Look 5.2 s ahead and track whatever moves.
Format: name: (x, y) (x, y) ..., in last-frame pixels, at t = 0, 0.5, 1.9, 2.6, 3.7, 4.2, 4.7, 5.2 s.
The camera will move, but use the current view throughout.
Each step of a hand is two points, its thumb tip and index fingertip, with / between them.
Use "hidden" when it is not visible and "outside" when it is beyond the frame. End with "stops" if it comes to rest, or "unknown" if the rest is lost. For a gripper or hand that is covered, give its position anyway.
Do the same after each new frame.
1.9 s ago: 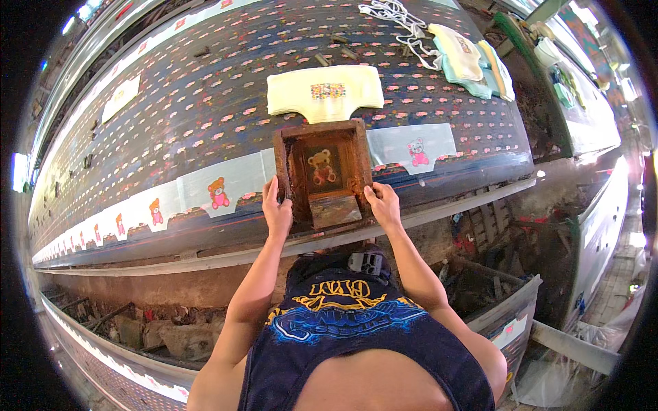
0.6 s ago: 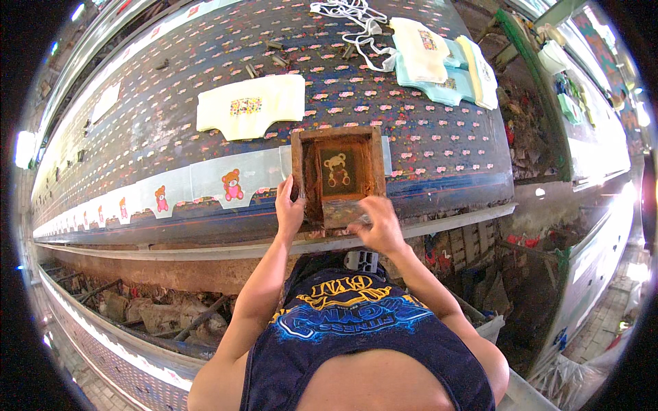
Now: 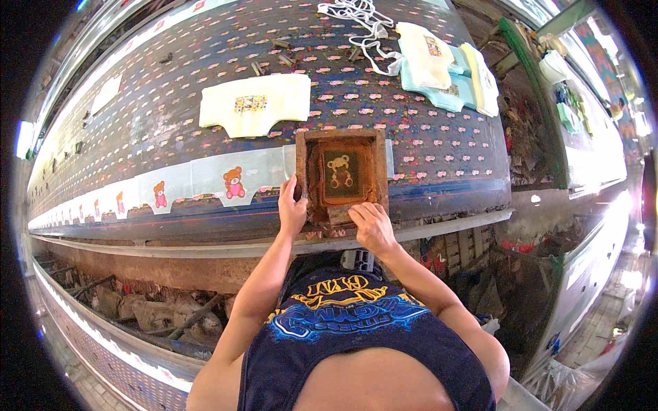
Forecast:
wooden screen printing frame with bear stencil: (341, 179) (342, 177) (305, 184) (183, 293) (318, 389) (405, 386) (455, 383) (445, 378)
small wooden squeegee: (347, 214) (341, 147) (325, 224) (212, 301) (321, 371) (402, 372) (459, 371) (451, 367)
left hand: (301, 199)/(294, 175) (302, 200)/(294, 175) (270, 223)/(256, 197) (203, 331)/(183, 328) (364, 377)/(363, 394) (439, 359)/(443, 374) (483, 358)/(484, 371) (470, 360)/(470, 371)
right hand: (357, 222)/(351, 211) (353, 152)/(347, 142) (356, 202)/(364, 190) (207, 268)/(205, 254) (282, 367)/(277, 363) (367, 382)/(359, 381) (434, 380)/(422, 382) (431, 375)/(415, 375)

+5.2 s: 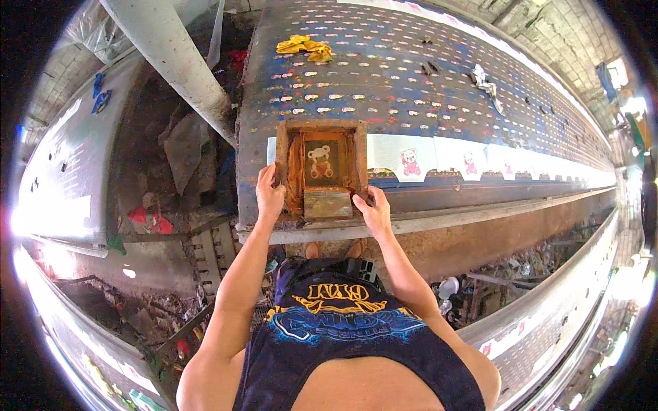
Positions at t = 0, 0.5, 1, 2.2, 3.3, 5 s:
wooden screen printing frame with bear stencil: (322, 170) (322, 172) (322, 172) (323, 174) (364, 166) (400, 170)
small wooden squeegee: (328, 204) (329, 204) (327, 204) (324, 142) (369, 204) (417, 201)
left hand: (279, 186)/(274, 162) (281, 187)/(276, 165) (280, 188)/(275, 166) (284, 192)/(278, 169) (320, 186)/(316, 160) (365, 187)/(359, 164)
right hand: (354, 196)/(366, 189) (355, 197)/(366, 190) (339, 210)/(350, 193) (331, 148)/(331, 140) (400, 188)/(406, 185) (423, 208)/(420, 198)

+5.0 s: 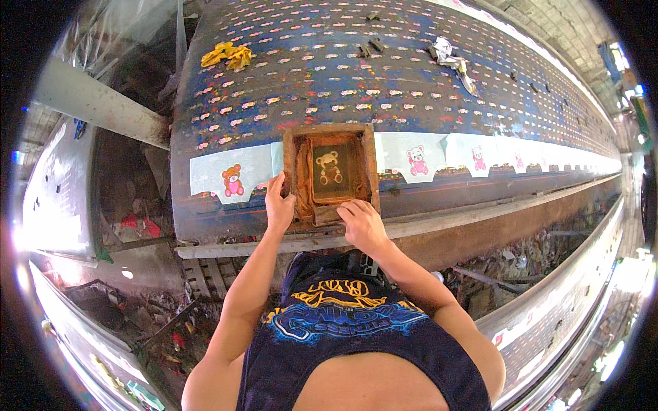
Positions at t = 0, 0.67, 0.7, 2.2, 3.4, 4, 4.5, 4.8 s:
wooden screen printing frame with bear stencil: (330, 175) (330, 178) (330, 178) (408, 167) (407, 167) (408, 168) (411, 166) (451, 162)
small wooden squeegee: (335, 214) (332, 160) (332, 167) (415, 201) (419, 174) (422, 190) (419, 200) (458, 194)
left hand: (289, 197)/(282, 172) (291, 200)/(284, 176) (290, 201)/(284, 177) (367, 185)/(361, 161) (371, 187)/(363, 164) (372, 187)/(365, 164) (373, 186)/(367, 161) (416, 181)/(412, 155)
right hand: (347, 220)/(341, 210) (341, 166)/(339, 158) (342, 175)/(339, 167) (441, 187)/(446, 179) (427, 182)/(423, 171) (430, 197)/(426, 185) (447, 184)/(448, 180) (481, 181)/(480, 176)

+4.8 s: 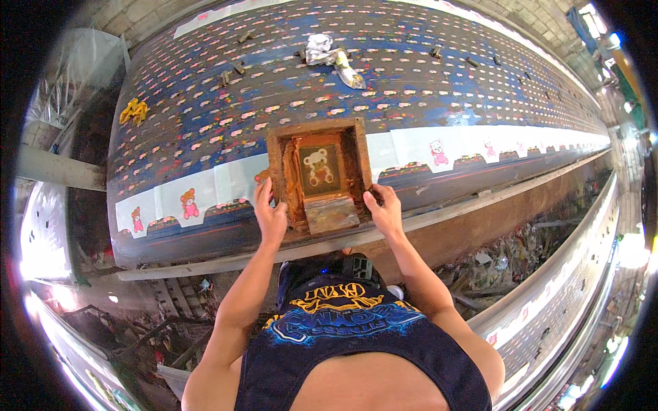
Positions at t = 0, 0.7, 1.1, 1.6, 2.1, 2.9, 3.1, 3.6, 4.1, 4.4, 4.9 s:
wooden screen printing frame with bear stencil: (320, 177) (356, 173) (353, 173) (356, 172) (356, 172) (366, 169) (401, 160) (431, 158) stops
small wooden squeegee: (331, 214) (369, 206) (370, 205) (367, 192) (360, 153) (380, 203) (416, 195) (446, 188) (445, 187) (449, 186) (445, 175)
left hand: (279, 204)/(269, 178) (315, 197)/(306, 174) (315, 198)/(305, 174) (318, 196)/(308, 174) (319, 198)/(309, 174) (326, 194)/(317, 168) (362, 185)/(354, 159) (398, 180)/(389, 158) stops
right hand: (365, 193)/(374, 186) (397, 187)/(404, 180) (378, 221)/(373, 206) (378, 198)/(372, 190) (366, 159)/(365, 154) (409, 186)/(412, 181) (439, 179)/(441, 174) (463, 175)/(463, 169) (463, 177)/(462, 170) (458, 196)/(460, 178) (454, 169)/(445, 167)

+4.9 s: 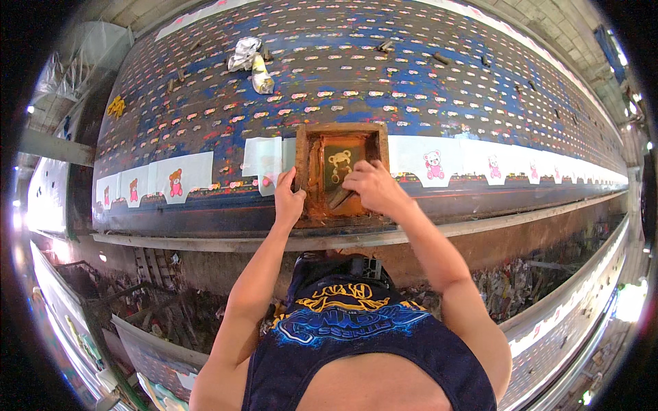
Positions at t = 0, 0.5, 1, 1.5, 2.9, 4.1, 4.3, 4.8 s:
small wooden squeegee: (342, 195) (331, 167) (341, 206) (342, 149) (335, 210) (341, 211) (342, 211) (352, 211)
light blue fabric piece with bear print: (269, 163) (269, 163) (269, 163) (269, 163) (259, 166) (243, 168) stops
left hand: (300, 193)/(293, 168) (302, 194)/(294, 169) (301, 193)/(294, 169) (301, 194)/(294, 170) (213, 171)/(210, 174) (301, 186)/(288, 167) (299, 186)/(288, 167) (305, 186)/(296, 166)
right hand: (361, 189)/(348, 185) (344, 157)/(328, 157) (354, 209)/(347, 200) (350, 158)/(350, 149) (307, 225)/(317, 211) (388, 200)/(389, 193) (386, 199)/(386, 191) (398, 200)/(398, 191)

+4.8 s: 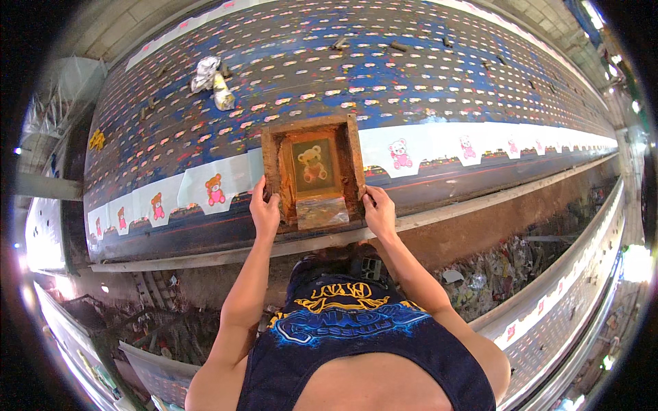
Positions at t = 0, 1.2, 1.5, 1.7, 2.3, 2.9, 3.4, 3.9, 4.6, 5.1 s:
wooden screen printing frame with bear stencil: (315, 172) (391, 162) (388, 162) (389, 162) (391, 163) (392, 163) (396, 159) (456, 152) (449, 155) (451, 154)
small wooden squeegee: (322, 212) (399, 198) (408, 196) (404, 190) (397, 147) (405, 191) (406, 196) (464, 184) (476, 182) (472, 181)
left hand: (274, 194)/(263, 176) (353, 181)/(341, 163) (353, 182)/(342, 163) (353, 182)/(342, 162) (356, 183)/(345, 164) (356, 182)/(346, 163) (357, 181)/(348, 160) (425, 168)/(416, 150) stops
right hand: (366, 195)/(365, 186) (434, 183)/(433, 177) (421, 206)/(418, 191) (417, 198)/(410, 185) (411, 154)/(405, 144) (419, 198)/(412, 186) (435, 176)/(437, 170) (485, 168)/(485, 163) (482, 191)/(483, 175) (479, 187)/(476, 177)

